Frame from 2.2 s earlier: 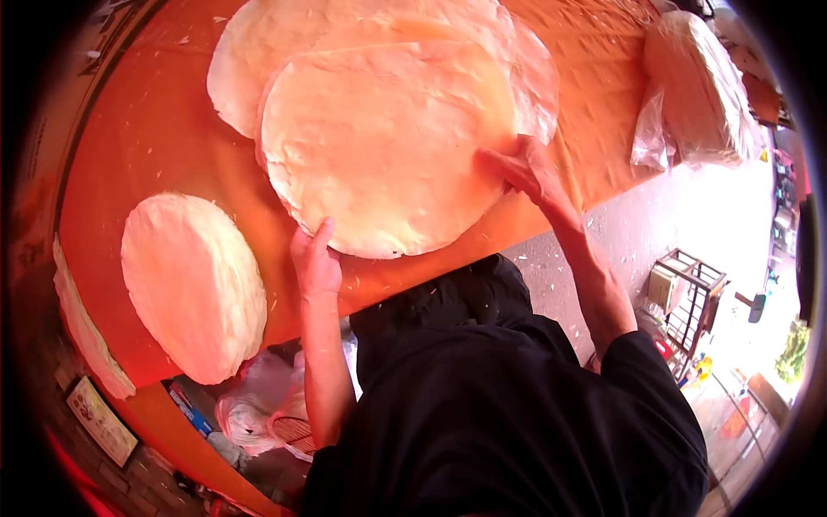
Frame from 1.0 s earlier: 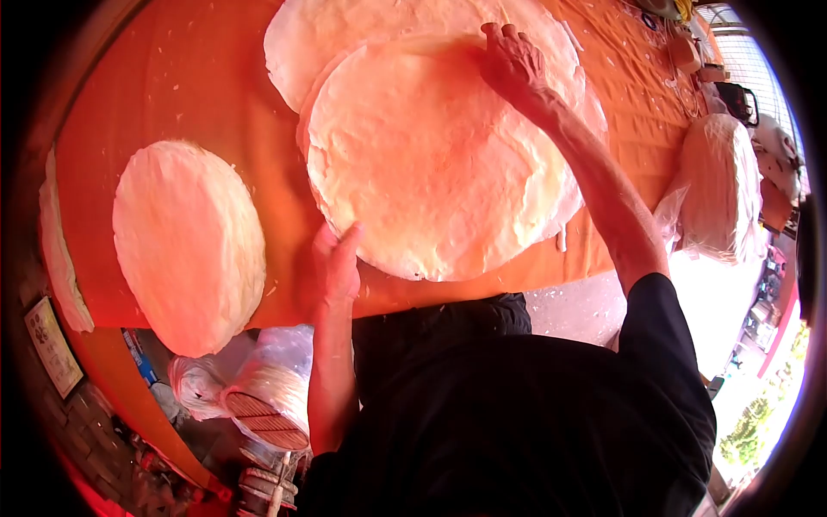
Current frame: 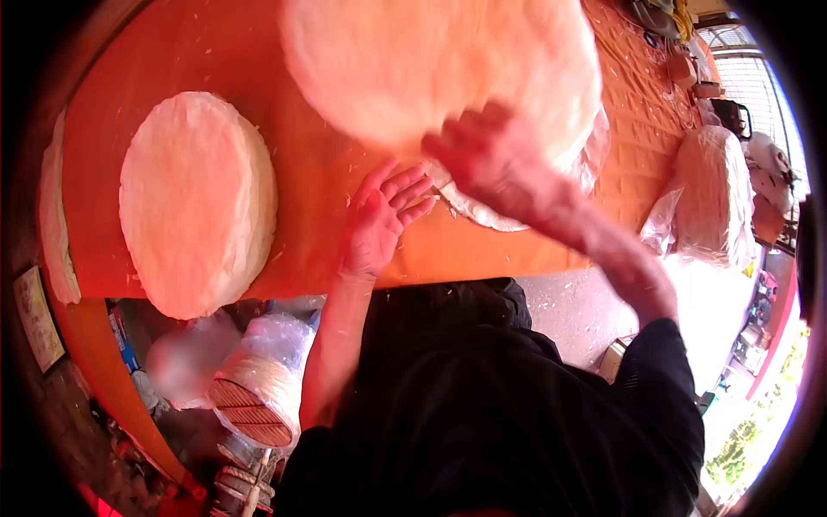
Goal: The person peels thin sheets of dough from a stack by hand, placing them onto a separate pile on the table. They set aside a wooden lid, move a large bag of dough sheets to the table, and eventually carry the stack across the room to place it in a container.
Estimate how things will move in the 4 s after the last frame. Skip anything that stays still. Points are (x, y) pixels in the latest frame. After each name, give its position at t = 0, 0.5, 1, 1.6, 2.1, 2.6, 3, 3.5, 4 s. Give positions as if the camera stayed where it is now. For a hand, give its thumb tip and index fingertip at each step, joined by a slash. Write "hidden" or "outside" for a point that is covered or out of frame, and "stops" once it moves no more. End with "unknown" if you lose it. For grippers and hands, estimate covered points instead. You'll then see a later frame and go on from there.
round thin dough sheets: (439, 65) (435, 124) (471, 167) (138, 194) (176, 229) (176, 217) (185, 207) (195, 196) (200, 192)
left hand: (375, 188)/(402, 161) (403, 184)/(392, 159) (375, 229)/(386, 207) (94, 277)/(88, 260) (153, 310)/(150, 307) (142, 312)/(139, 309) (143, 336)/(144, 331) (201, 294)/(197, 282) (243, 257)/(241, 244)
right hand: (448, 161)/(447, 152) (538, 219)/(488, 235) (553, 180)/(574, 151) (115, 26)/(123, 15) (217, 179)/(233, 149) (193, 154)/(216, 111) (196, 390)/(166, 347) (263, 500)/(218, 460) (279, 497)/(234, 454)

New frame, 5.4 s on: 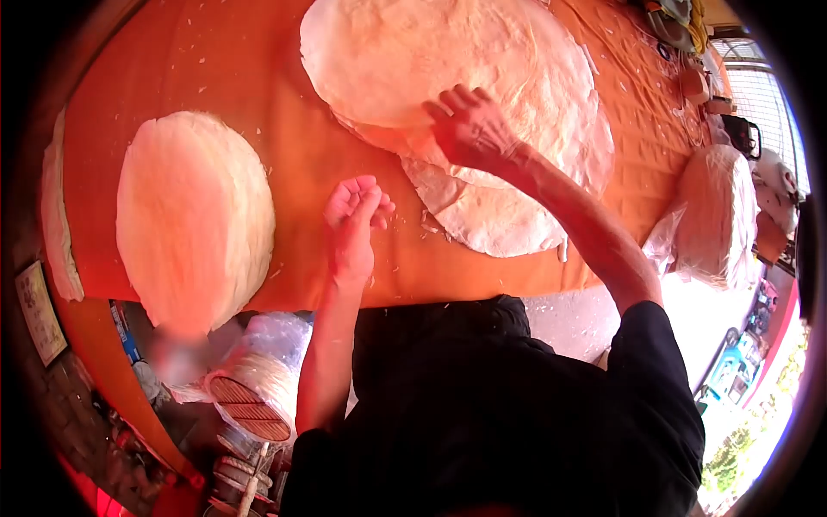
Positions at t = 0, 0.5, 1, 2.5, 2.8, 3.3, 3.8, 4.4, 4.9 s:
round thin dough sheets: (439, 67) (445, 46) (475, 53) (468, 79) (449, 59) (443, 80) (443, 57) outside (444, 115)
left hand: (374, 191)/(373, 183) (382, 163)/(409, 153) (399, 158)/(411, 148) (398, 164)/(400, 155) (401, 145)/(406, 144) (361, 123)/(374, 112) (386, 123)/(388, 111) (408, 220)/(403, 196) (394, 226)/(407, 216)
right hand: (439, 126)/(435, 110) (495, 122)/(493, 121) (551, 91)/(540, 86) (515, 116)/(508, 115) (491, 110)/(480, 107) (454, 111)/(454, 110) (418, 140)/(440, 119) (630, 25)/(639, 39) (454, 204)/(454, 202)

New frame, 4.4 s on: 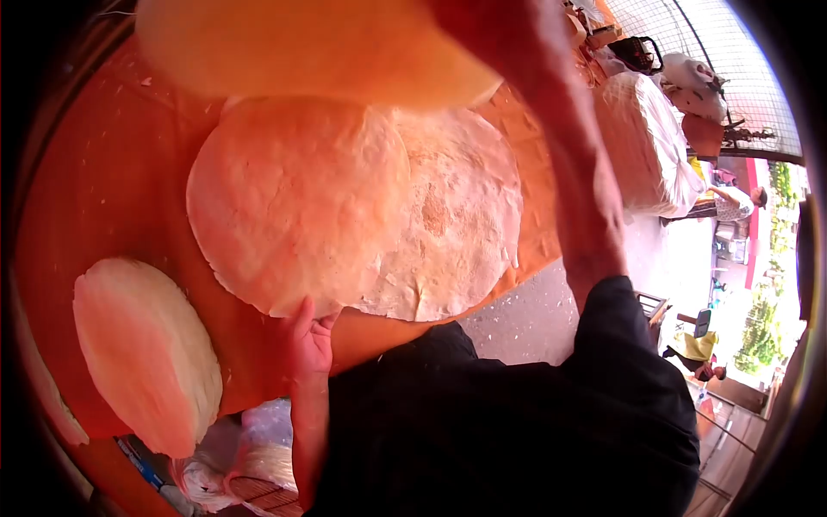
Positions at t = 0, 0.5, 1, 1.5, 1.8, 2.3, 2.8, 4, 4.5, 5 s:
round thin dough sheets: (317, 45) (298, 198) (289, 228) (270, 231) (329, 197) (351, 242) (351, 263) (413, 165) (299, 293) (297, 306)
browned round dough sheets: (446, 213) (446, 213) (446, 213) (446, 213) (446, 213) (340, 297) (326, 364) (319, 286) hidden hidden
left hand: (308, 299)/(298, 277) (297, 310)/(307, 295) (300, 316)/(305, 307) (322, 314)/(319, 301) (363, 297)/(362, 298) (254, 316)/(255, 293) (284, 347)/(311, 320) (276, 346)/(259, 321) (256, 358)/(263, 327) (277, 360)/(266, 334)
right hand: (418, 14)/(437, 23) (339, 271)/(338, 269) (329, 307)/(327, 301) (314, 271)/(314, 268) (304, 254)/(312, 252) (406, 286)/(404, 286) (342, 342)/(344, 338) (431, 82)/(448, 75) (333, 379)/(330, 360) (310, 378)/(301, 337)

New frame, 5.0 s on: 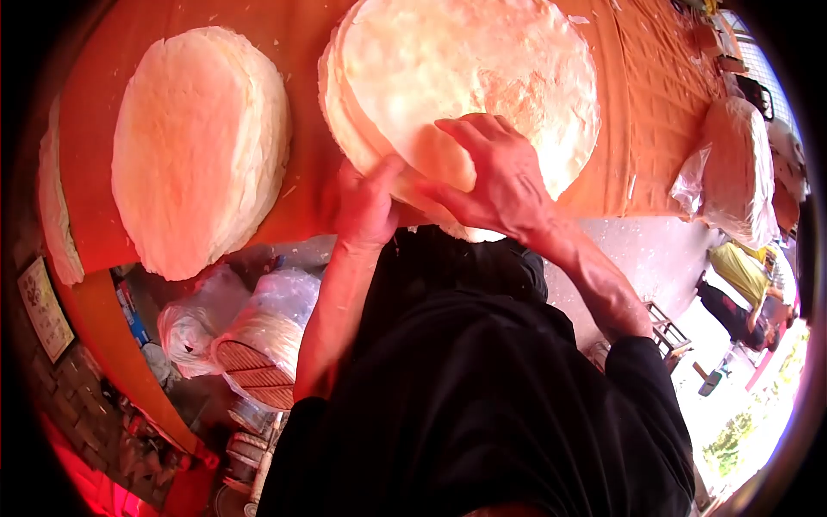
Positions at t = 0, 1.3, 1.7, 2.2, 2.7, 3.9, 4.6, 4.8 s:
round thin dough sheets: (465, 90) (468, 105) (465, 99) (457, 106) (474, 85) (456, 76) (465, 74) (466, 67)
left hand: (398, 151)/(392, 123) (404, 167)/(391, 135) (396, 176)/(395, 136) (401, 164)/(411, 141) (334, 126)/(395, 96) (355, 124)/(349, 108) (328, 90)/(343, 82) (347, 113)/(342, 97)
right hand: (437, 183)/(453, 126) (638, 111)/(619, 83) (455, 168)/(458, 160) (447, 204)/(452, 171) (455, 190)/(460, 171) (569, 97)/(556, 101) (556, 41)/(550, 41) (564, 62)/(557, 63)

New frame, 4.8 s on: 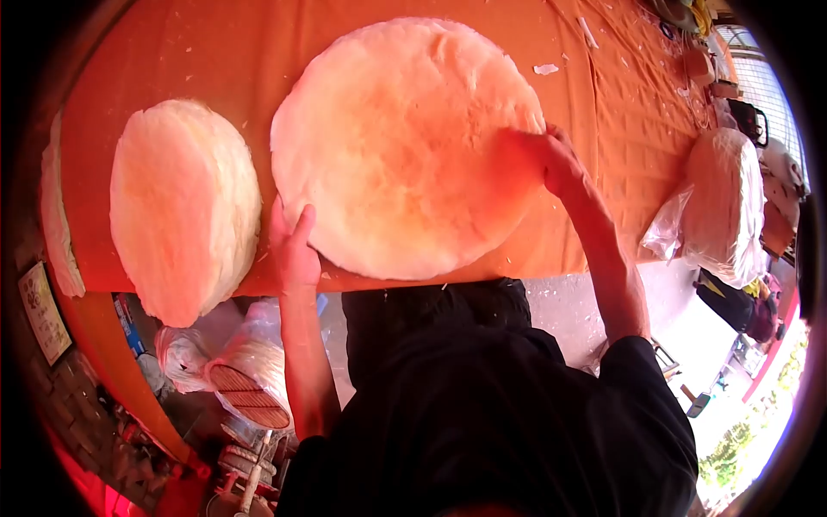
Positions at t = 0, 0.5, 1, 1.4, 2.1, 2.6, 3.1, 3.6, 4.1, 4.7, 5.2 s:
round thin dough sheets: (408, 149) (410, 155) (410, 152) (414, 148) (404, 158) (378, 150) (173, 214) (169, 245) (166, 221) stops
left hand: (298, 203)/(298, 180) (306, 200)/(300, 181) (309, 198)/(301, 181) (302, 200)/(299, 182) (305, 210)/(304, 197) (251, 234)/(246, 207) (118, 281)/(118, 268) (125, 277)/(104, 265) (172, 264)/(147, 245) (195, 268)/(167, 262) (204, 354)/(195, 350)
right hand: (515, 129)/(510, 128) (516, 96)/(515, 92) (492, 79)/(503, 66) (506, 72)/(511, 62) (502, 79)/(502, 90) (510, 46)/(513, 30) (185, 121)/(188, 117) (156, 228)/(134, 204) (173, 222)/(153, 206) (139, 215)/(126, 193) (145, 226)/(127, 211)

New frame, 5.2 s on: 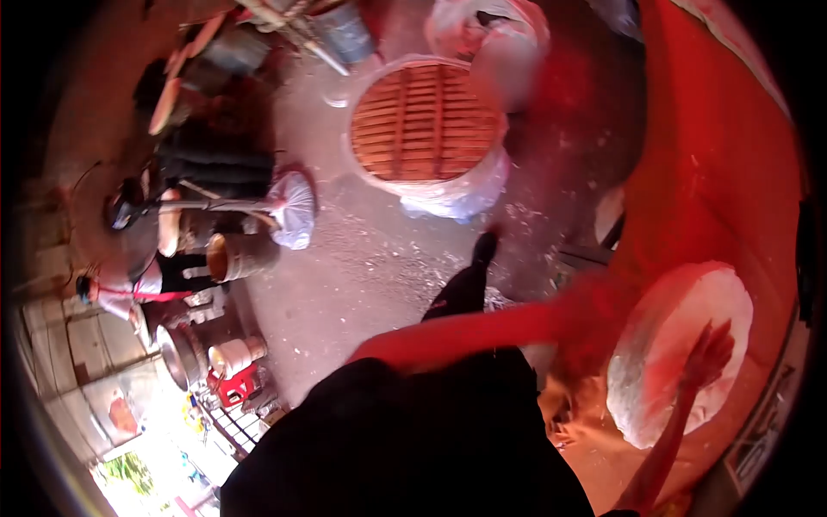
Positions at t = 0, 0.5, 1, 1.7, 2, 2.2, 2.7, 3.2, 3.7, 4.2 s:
round slatted wooden lid: (424, 123) (425, 122) (421, 121) (657, 82) (704, 151) (705, 153) (700, 154) stops
left hand: (608, 320)/(619, 307) (376, 148)/(358, 145) (355, 151)/(350, 154) (623, 101)/(630, 102) (668, 163)/(665, 155) (673, 168)/(669, 163) (664, 178)/(659, 184) (674, 275)/(658, 258) (456, 162)/(443, 151) (375, 160)/(355, 163)
right hand: (709, 329)/(728, 323) (708, 341)/(727, 332) (708, 340)/(730, 330) (702, 334)/(722, 329) (707, 329)/(730, 324) (707, 326)/(731, 322) (707, 331)/(730, 322) (709, 336)/(735, 324) (721, 334)/(732, 328) (480, 109)/(491, 108)

